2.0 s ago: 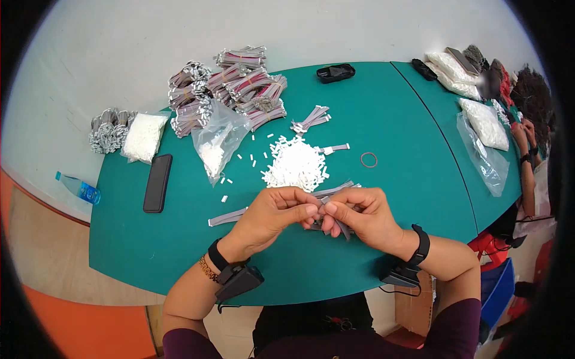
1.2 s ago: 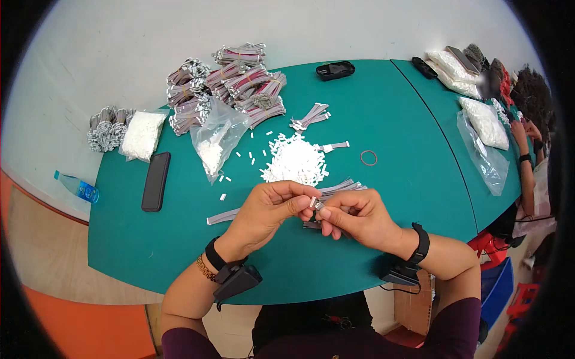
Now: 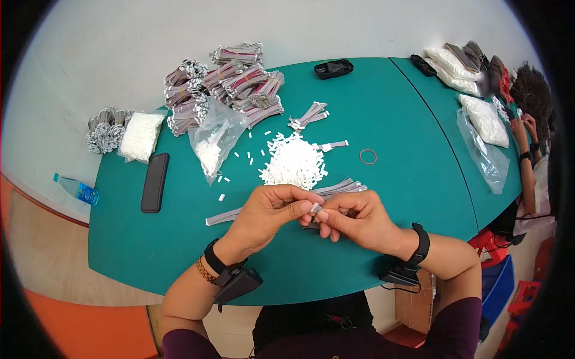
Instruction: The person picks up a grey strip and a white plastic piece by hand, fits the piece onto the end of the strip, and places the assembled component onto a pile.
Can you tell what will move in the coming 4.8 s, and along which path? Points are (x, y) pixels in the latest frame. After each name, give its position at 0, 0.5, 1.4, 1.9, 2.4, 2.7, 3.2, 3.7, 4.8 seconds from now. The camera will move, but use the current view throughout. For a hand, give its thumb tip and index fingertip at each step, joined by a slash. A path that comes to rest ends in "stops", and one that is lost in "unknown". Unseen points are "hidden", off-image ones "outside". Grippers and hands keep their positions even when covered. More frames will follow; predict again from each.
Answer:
grey ribbon cable strip: (320, 212) (321, 213) (321, 217) (322, 216) (323, 216) (322, 216) (322, 211) (341, 233) (331, 198)
small white plastic connector: (314, 207) (315, 208) (317, 213) (317, 213) (317, 210) (317, 209) (317, 206) (318, 212) (320, 227)
left hand: (309, 206)/(319, 200) (310, 207)/(319, 201) (315, 212)/(323, 204) (315, 212)/(323, 204) (317, 215)/(326, 206) (316, 214)/(325, 204) (312, 213)/(321, 200) (314, 217)/(323, 204) (323, 221)/(317, 208)
right hand: (324, 214)/(318, 224) (323, 215)/(318, 224) (324, 217)/(322, 229) (324, 215)/(324, 229) (326, 213)/(326, 229) (326, 214)/(325, 228) (324, 212)/(319, 224) (326, 216)/(322, 229) (340, 187)/(336, 189)

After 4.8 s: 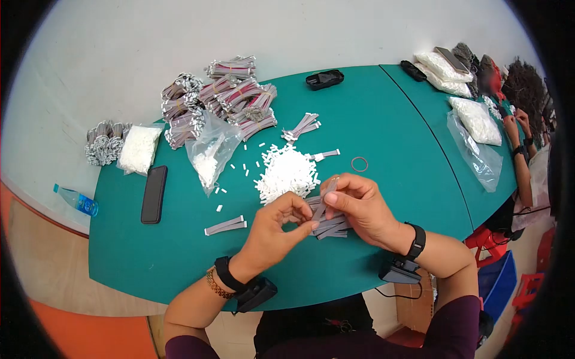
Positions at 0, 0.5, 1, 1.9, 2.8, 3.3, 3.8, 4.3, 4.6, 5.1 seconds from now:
grey ribbon cable strip: (323, 206) (321, 227) (319, 229) (320, 228) (325, 229) (313, 213) (313, 212) (312, 211) (313, 205) (312, 206)
small white plastic connector: (313, 232) (332, 244) (328, 245) (329, 243) (337, 242) hidden hidden hidden hidden hidden
left hand: (316, 228)/(309, 215) (309, 215)/(313, 204) (308, 213)/(314, 208) (308, 214)/(313, 209) (310, 216)/(314, 212) (305, 208)/(308, 209) (284, 209)/(286, 203) (297, 200)/(300, 198) (302, 206)/(308, 207) (298, 204)/(306, 201)
right hand: (330, 195)/(326, 196) (318, 217)/(313, 218) (318, 218)/(314, 222) (317, 217)/(312, 221) (318, 218)/(313, 226) (316, 217)/(312, 225) (318, 213)/(314, 223) (318, 215)/(314, 224) (320, 208)/(314, 216) (318, 210)/(312, 217)

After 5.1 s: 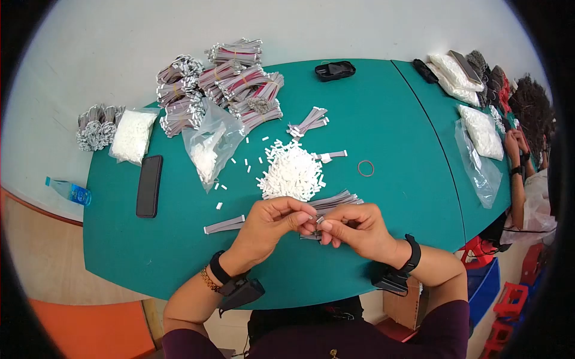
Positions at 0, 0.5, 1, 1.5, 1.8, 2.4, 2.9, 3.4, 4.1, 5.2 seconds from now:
grey ribbon cable strip: (322, 221) (318, 221) (318, 225) (319, 224) (319, 224) (320, 225) (322, 225) (321, 226) (337, 244) (337, 243)
small white plastic connector: (313, 218) (312, 216) (315, 220) (315, 220) (316, 220) (318, 220) (319, 221) (318, 224) stops

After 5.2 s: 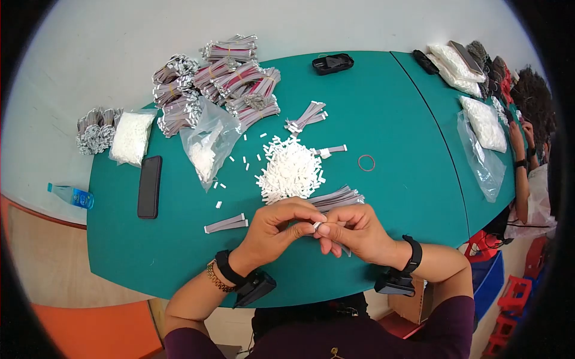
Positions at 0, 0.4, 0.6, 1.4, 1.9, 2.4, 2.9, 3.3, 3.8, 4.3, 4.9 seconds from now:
grey ribbon cable strip: (336, 241) (320, 219) (317, 220) (286, 211) (225, 228) (227, 229) (227, 223) (229, 224) hidden hidden hidden
small white plastic connector: hidden hidden hidden (317, 218) (245, 231) hidden hidden hidden hidden hidden hidden
small white plastic connector: (317, 225) (315, 215) (314, 215) (255, 202) (204, 226) hidden hidden hidden hidden hidden hidden
grey ribbon cable strip: hidden hidden hidden hidden hidden hidden (333, 213) (340, 201) (336, 219) (335, 225) (332, 215)
left hand: (314, 229)/(320, 219) (311, 222)/(318, 209) (312, 221)/(317, 213) (253, 201)/(257, 196) (204, 227)/(204, 221) (231, 237)/(228, 221) (231, 228)/(227, 218) (232, 230)/(230, 218) (245, 230)/(244, 215) (318, 209)/(319, 204) (312, 201)/(314, 194)
right hand: (323, 227)/(321, 238) (323, 221)/(320, 230) (321, 223)/(319, 233) (343, 191)/(344, 193) (339, 225)/(339, 215) (338, 225)/(341, 214) (338, 216)/(343, 209) (338, 200)/(339, 198) (329, 211)/(322, 211) (331, 212)/(320, 216) (324, 200)/(318, 205)

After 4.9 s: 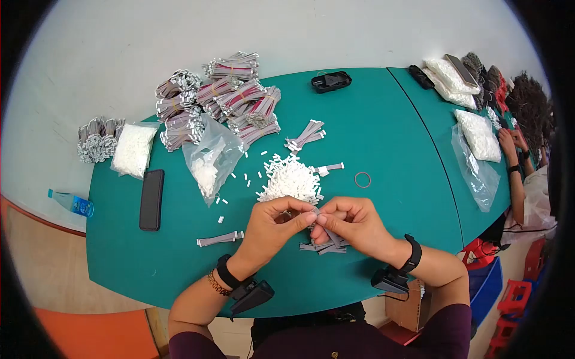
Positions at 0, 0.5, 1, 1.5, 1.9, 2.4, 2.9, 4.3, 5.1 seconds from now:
grey ribbon cable strip: (330, 231) (326, 224) (323, 211) (327, 210) (329, 209) (330, 208) (329, 210) (331, 212) (339, 198)
left hand: (311, 218)/(313, 211) (311, 213)/(313, 206) (316, 212)/(317, 207) (322, 213)/(321, 211) (322, 210)/(322, 205) (321, 211)/(324, 205) (322, 211)/(325, 206) (289, 203)/(291, 199) (305, 189)/(303, 189)
right hand: (323, 217)/(317, 221) (320, 213)/(311, 217) (325, 214)/(318, 217) (330, 217)/(323, 220) (333, 215)/(325, 216) (333, 214)/(324, 217) (331, 215)/(323, 218) (335, 215)/(328, 221) (343, 203)/(337, 210)

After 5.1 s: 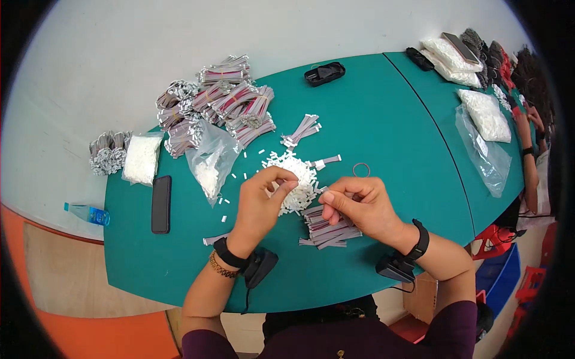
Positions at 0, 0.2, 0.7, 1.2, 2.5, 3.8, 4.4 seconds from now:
grey ribbon cable strip: (324, 192) (322, 196) (316, 201) (315, 207) (316, 208) (317, 207) (333, 224)
small white plastic connector: (297, 182) (293, 185) (305, 195) (309, 199) (313, 204) stops
left hand: (295, 185)/(293, 184) (291, 180)/(294, 178) (303, 200)/(307, 185) (305, 204)/(310, 194) (308, 207)/(315, 198) (308, 208)/(316, 199) (311, 212)/(317, 203)
right hand: (328, 196)/(324, 204) (324, 200)/(321, 208) (320, 204)/(317, 212) (319, 210)/(315, 218) (319, 211)/(314, 219) (319, 209)/(315, 219) (320, 211)/(320, 223)

